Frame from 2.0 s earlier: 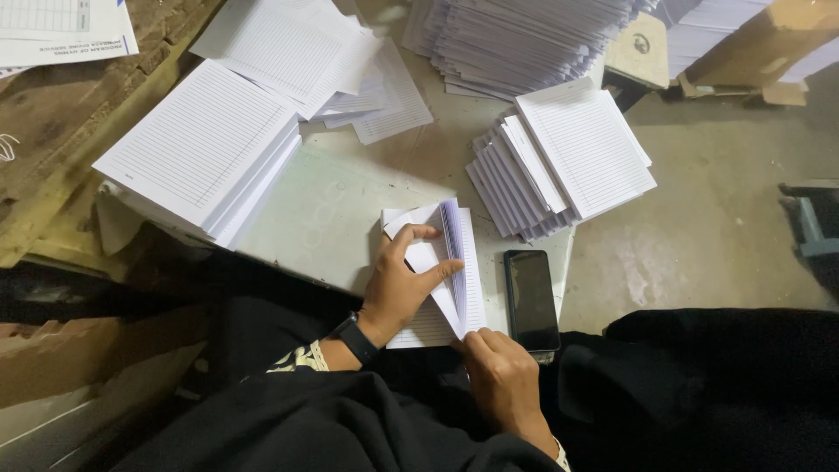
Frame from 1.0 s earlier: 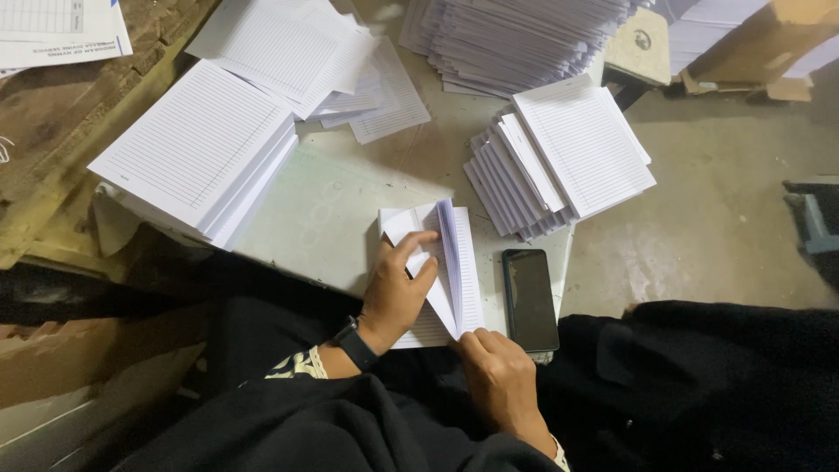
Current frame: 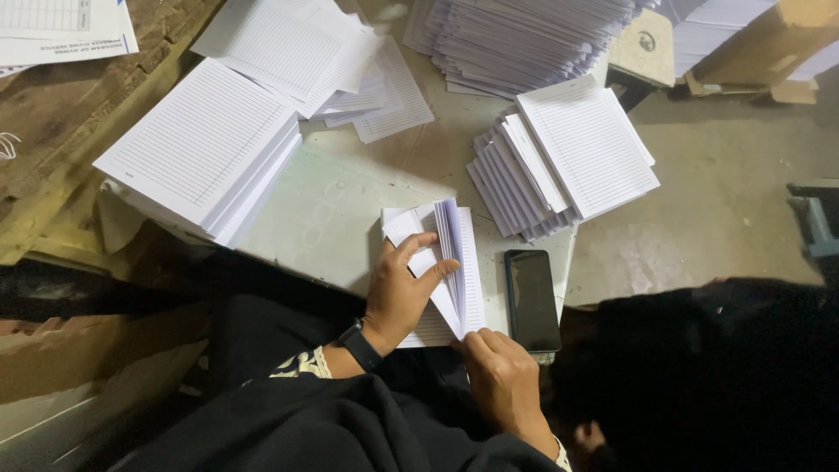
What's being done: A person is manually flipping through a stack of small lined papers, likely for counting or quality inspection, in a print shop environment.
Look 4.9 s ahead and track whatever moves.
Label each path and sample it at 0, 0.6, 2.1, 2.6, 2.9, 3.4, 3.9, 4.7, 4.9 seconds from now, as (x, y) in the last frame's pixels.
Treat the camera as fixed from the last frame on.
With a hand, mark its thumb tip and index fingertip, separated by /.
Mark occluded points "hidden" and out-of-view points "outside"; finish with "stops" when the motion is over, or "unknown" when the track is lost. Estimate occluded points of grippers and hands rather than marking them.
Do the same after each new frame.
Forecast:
left hand: (456, 264)/(436, 237) (456, 262)/(437, 237) (453, 262)/(436, 234) (455, 263)/(435, 235) (456, 263)/(436, 236) (457, 263)/(436, 234) (455, 263)/(436, 234) (451, 262)/(435, 236) (471, 255)/(453, 231)

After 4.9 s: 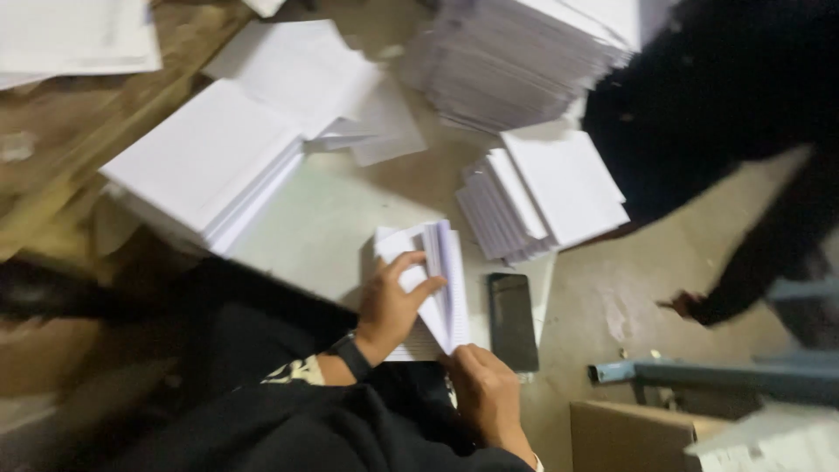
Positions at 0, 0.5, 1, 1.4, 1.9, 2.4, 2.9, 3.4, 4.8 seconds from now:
stack of small lined papers: (421, 291) (405, 295) stops
left hand: (444, 280)/(426, 258) (430, 284)/(412, 260) (426, 287)/(407, 264) (425, 287)/(408, 264) (425, 285)/(408, 264) (425, 286)/(408, 263) (426, 286)/(407, 264) (425, 286)/(407, 264) (414, 286)/(411, 265)
right hand: (447, 357)/(465, 379) (436, 360)/(457, 385) (432, 361)/(453, 386) (434, 361)/(454, 388) (430, 361)/(454, 388) (434, 361)/(455, 388) stops

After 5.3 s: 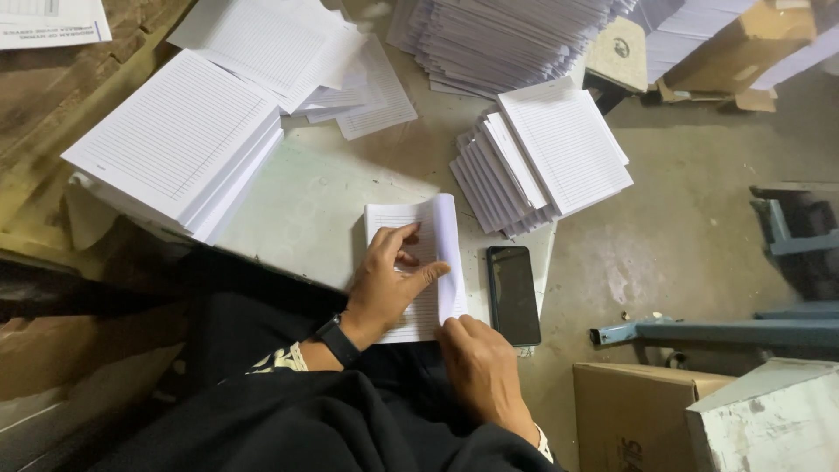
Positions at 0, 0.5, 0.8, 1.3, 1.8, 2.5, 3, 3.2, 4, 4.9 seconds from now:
left hand: (443, 269)/(417, 226) (445, 275)/(421, 229) (444, 274)/(421, 232) (443, 273)/(407, 216) (418, 267)/(433, 245) (446, 269)/(422, 260) (426, 267)/(400, 200) (435, 259)/(422, 246) (437, 263)/(414, 240) (444, 264)/(422, 246)

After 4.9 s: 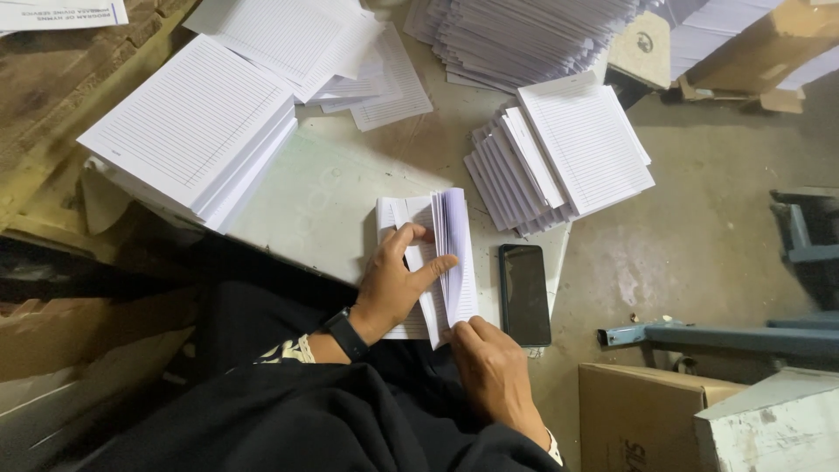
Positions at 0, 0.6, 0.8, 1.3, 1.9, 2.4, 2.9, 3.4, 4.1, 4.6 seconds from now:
left hand: (455, 260)/(433, 241) (425, 252)/(405, 197) (430, 250)/(437, 236) (449, 256)/(429, 239) (425, 253)/(438, 235) (451, 257)/(430, 240) (429, 250)/(418, 237) (422, 252)/(434, 242) (449, 253)/(432, 243) (426, 249)/(413, 235)
right hand: (453, 333)/(465, 352) (455, 333)/(476, 345) (455, 332)/(468, 354) (454, 334)/(465, 351) (455, 332)/(467, 352) (451, 334)/(462, 350) (452, 333)/(480, 349) (454, 329)/(470, 338) (454, 340)/(457, 348) (459, 328)/(483, 350)

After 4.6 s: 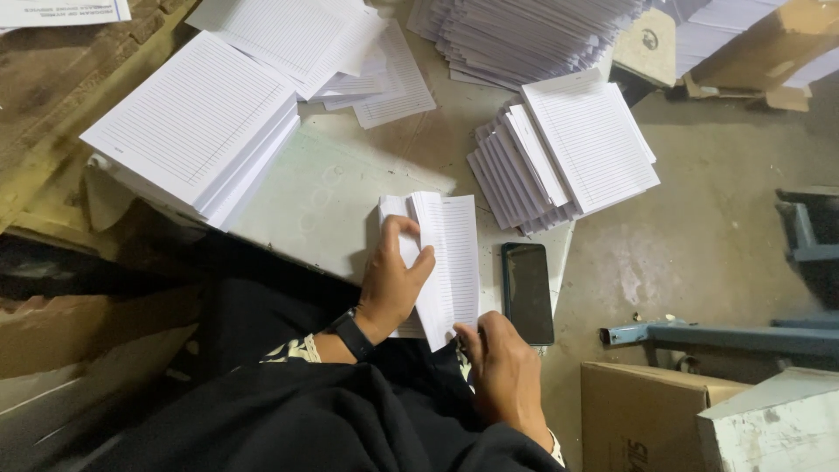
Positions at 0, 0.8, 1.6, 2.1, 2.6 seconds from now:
left hand: (428, 248)/(414, 234) (451, 252)/(432, 237) (431, 249)/(439, 231) (453, 253)/(432, 233) (431, 247)/(415, 229)
right hand: (461, 327)/(484, 349) (455, 335)/(456, 343) (452, 331)/(461, 345) (456, 332)/(459, 343) (459, 328)/(474, 341)

